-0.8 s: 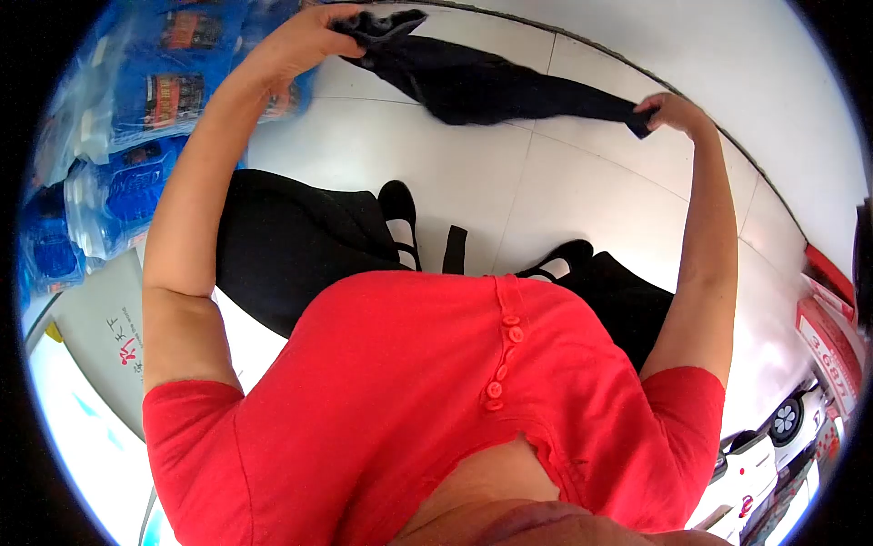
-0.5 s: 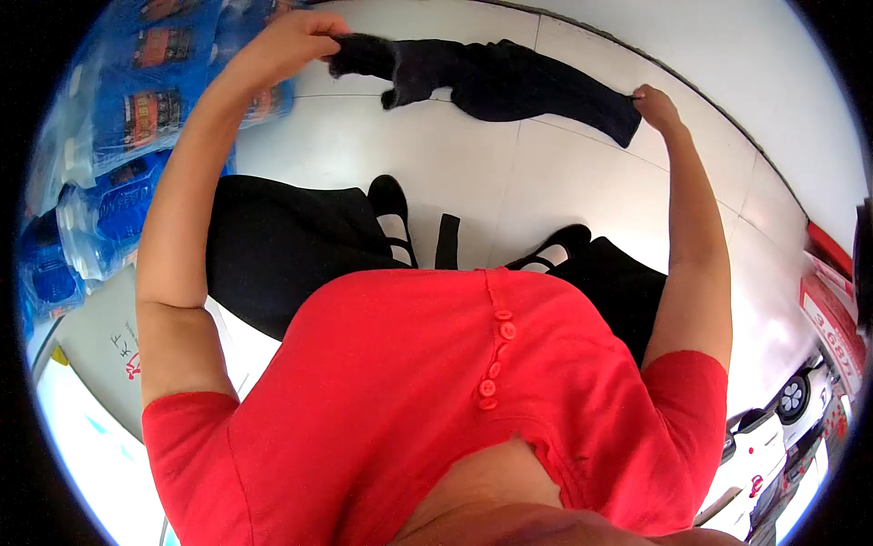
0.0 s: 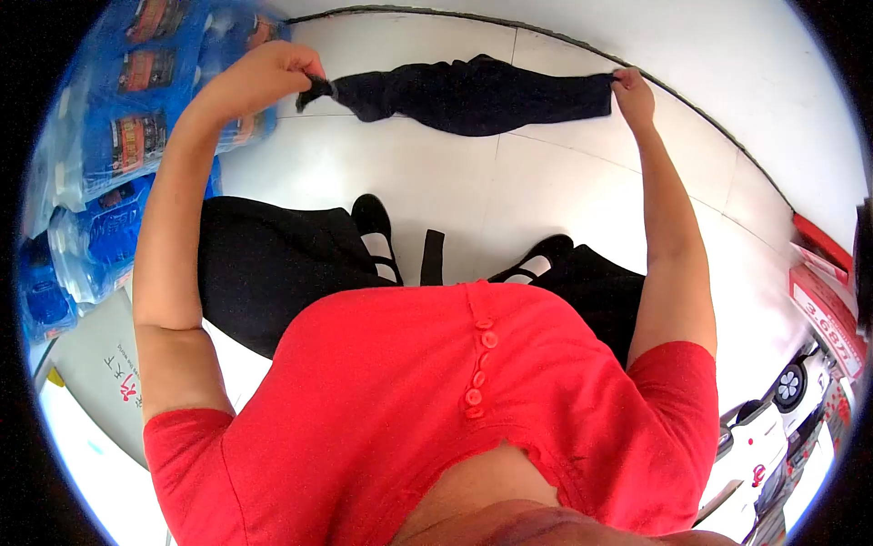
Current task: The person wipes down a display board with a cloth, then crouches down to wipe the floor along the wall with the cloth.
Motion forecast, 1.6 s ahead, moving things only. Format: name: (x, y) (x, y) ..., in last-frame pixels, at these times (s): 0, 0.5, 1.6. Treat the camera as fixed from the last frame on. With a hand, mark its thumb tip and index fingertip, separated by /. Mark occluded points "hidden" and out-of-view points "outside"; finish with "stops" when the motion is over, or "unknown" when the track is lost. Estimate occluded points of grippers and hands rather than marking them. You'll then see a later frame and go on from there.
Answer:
left hand: (306, 82)/(316, 81) (337, 140)/(370, 89) (366, 136)/(392, 101)
right hand: (610, 83)/(614, 76) (547, 62)/(564, 55) (510, 63)/(526, 47)

